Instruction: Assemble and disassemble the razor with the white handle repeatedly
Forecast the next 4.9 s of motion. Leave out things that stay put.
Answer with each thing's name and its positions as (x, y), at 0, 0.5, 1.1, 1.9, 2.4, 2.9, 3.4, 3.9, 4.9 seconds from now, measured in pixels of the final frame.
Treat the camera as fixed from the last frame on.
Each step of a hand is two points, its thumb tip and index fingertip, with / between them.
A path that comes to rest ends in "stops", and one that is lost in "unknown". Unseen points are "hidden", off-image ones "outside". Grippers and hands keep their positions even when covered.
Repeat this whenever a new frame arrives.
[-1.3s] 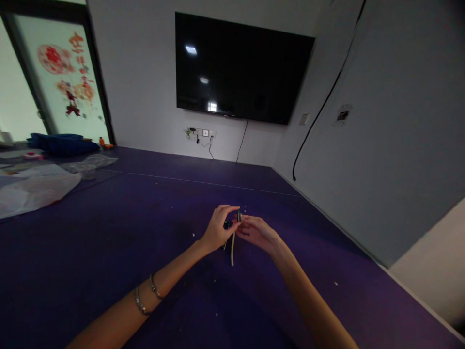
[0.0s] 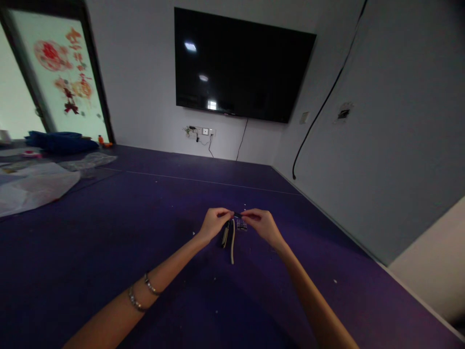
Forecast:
small dark razor cartridge: (238, 214) (240, 214) (243, 222) stops
left hand: (233, 213)/(235, 215) (236, 219)/(235, 211) (240, 228)/(244, 211) (240, 230)/(244, 216) (240, 230)/(244, 218) (241, 230)/(244, 219) (241, 230)/(244, 218) (244, 213)/(244, 212) (228, 241)/(224, 242)
right hand: (244, 218)/(240, 215) (247, 216)/(245, 215) (249, 221)/(246, 221) (248, 224)/(243, 223) (248, 224)/(244, 224) (248, 225)/(243, 224) (254, 223)/(250, 221) stops

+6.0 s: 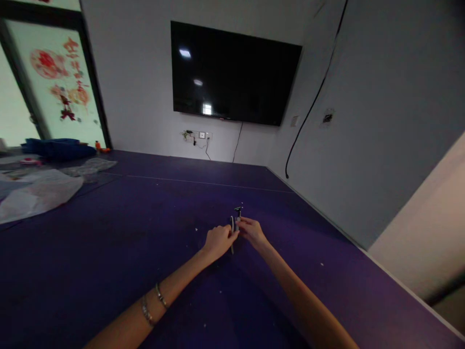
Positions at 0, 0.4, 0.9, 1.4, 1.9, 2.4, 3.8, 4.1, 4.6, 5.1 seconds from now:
razor with a short pale handle and dark head: (238, 218) (278, 229) (280, 228) (280, 229) (281, 231) stops
long curved white handle: (232, 233) (232, 233) (234, 233) (234, 233) (234, 224) (247, 223) (292, 237) stops
small dark razor cartridge: (240, 220) (240, 220) (240, 220) (240, 220) (240, 220) (240, 220) (240, 220) (240, 220) (240, 220) (260, 229)
small dark razor cartridge: (241, 224) (241, 224) (241, 224) (241, 224) (241, 224) (241, 224) (241, 224) (240, 224) (240, 223) (259, 234)
left hand: (236, 233)/(230, 236) (233, 232)/(229, 236) (234, 237)/(228, 239) (235, 237)/(229, 238) (233, 227)/(230, 232) (246, 234)/(242, 233) (235, 227)/(232, 217) (239, 227)/(237, 213) (239, 226)/(239, 214) (259, 237)/(260, 221)
right hand: (237, 223)/(236, 220) (278, 230)/(276, 228) (282, 232)/(281, 236) (283, 233)/(283, 235) (256, 223)/(255, 220) (243, 220)/(244, 218) (290, 232)/(290, 235) (291, 227)/(294, 234) (284, 231)/(280, 233) (262, 242)/(258, 227)

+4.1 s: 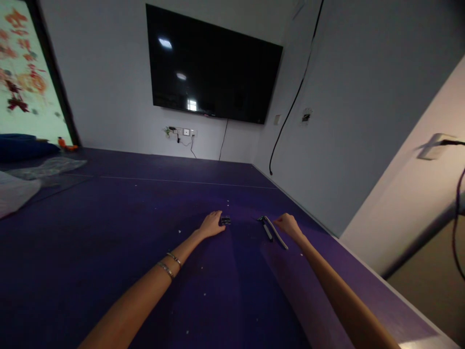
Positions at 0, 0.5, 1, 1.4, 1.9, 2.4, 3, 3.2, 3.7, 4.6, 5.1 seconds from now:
long curved white handle: (276, 232) (276, 232) (276, 232) (276, 232) (276, 232) (276, 232) (276, 231) (275, 231) (274, 232) (269, 240) (269, 240)
small dark razor cartridge: (225, 219) (225, 218) (244, 227) (266, 221) (281, 226) stops
small dark razor cartridge: (225, 223) (225, 222) (244, 231) (267, 225) (282, 231) stops
left hand: (224, 226)/(223, 212) (225, 224)/(225, 213) (244, 235)/(244, 218) (234, 234)/(232, 218) (221, 234)/(219, 226) (220, 234)/(218, 227) (219, 234)/(218, 227) (219, 234)/(218, 227) (219, 233)/(219, 227) (183, 227)/(181, 222) (181, 231)/(180, 224)
right hand: (274, 222)/(277, 228) (267, 227)/(264, 229) (247, 239)/(243, 224) (268, 229)/(263, 213) (287, 232)/(277, 214) (284, 230)/(278, 219) (279, 235)/(277, 237) (279, 235)/(277, 237) (277, 232)/(276, 236) (239, 237)/(238, 229) (240, 238)/(238, 230)

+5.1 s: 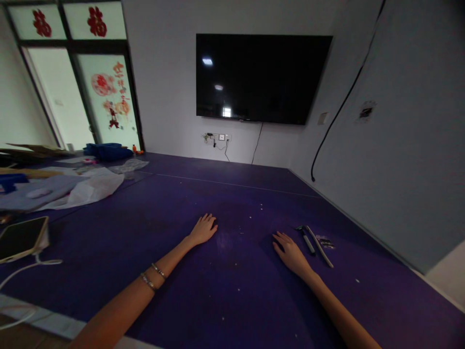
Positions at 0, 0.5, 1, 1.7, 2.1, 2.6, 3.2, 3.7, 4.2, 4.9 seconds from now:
razor with a short pale handle and dark head: (307, 241) (307, 241) (307, 241) (307, 241) (306, 238) (300, 231) (260, 217) (254, 221) (234, 225) (235, 223)
long curved white handle: (320, 246) (320, 246) (320, 246) (320, 246) (320, 246) (320, 246) (320, 246) (320, 246) (320, 246) (314, 234)
right hand: (274, 244)/(272, 236) (275, 244)/(272, 236) (275, 244)/(273, 235) (313, 239)/(307, 235) (311, 248)/(308, 248) (304, 239)/(301, 242) (268, 229)/(264, 231) (260, 233)/(258, 235) (291, 238)/(292, 253) (314, 242)/(317, 248)

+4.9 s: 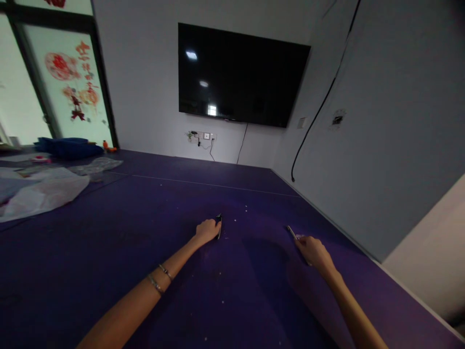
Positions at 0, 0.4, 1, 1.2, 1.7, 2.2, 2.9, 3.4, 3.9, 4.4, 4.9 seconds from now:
long curved white handle: (296, 238) (299, 243) (280, 239) (256, 236) (229, 232) stops
small dark razor cartridge: (303, 238) (303, 238) (303, 238) (303, 238) (303, 238) (303, 238) (302, 236) (304, 237) (304, 236) (263, 226) (241, 224)
small dark razor cartridge: (306, 244) (306, 244) (306, 244) (306, 244) (306, 244) (306, 244) (303, 241) (304, 240) (304, 240) (263, 230) (241, 228)
right hand: (295, 241)/(297, 247) (296, 243)/(300, 249) (277, 239)/(280, 247) (254, 235)/(256, 242) (229, 231)/(231, 234) (231, 226)/(236, 231) (300, 235)/(302, 232) (304, 243)/(300, 232) (302, 242)/(299, 232) (260, 230)/(262, 221) (235, 230)/(240, 220)

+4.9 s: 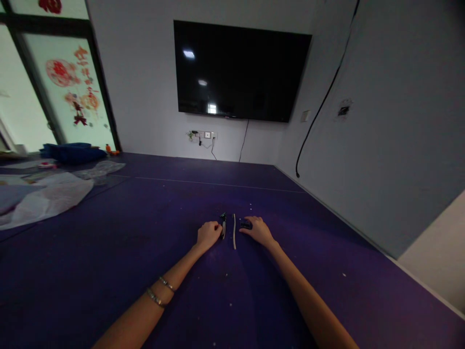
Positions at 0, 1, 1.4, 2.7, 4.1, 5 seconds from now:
razor with a short pale handle and dark head: (224, 227) (224, 226) (223, 226) (223, 227) (209, 223) (206, 232)
left hand: (220, 226)/(219, 232) (218, 223)/(217, 229) (206, 219)/(203, 213) (225, 220)/(220, 221) (213, 214)/(214, 221) (211, 220)/(210, 229)
right hand: (240, 230)/(244, 218) (254, 228)/(254, 218) (262, 231)/(262, 223) stops

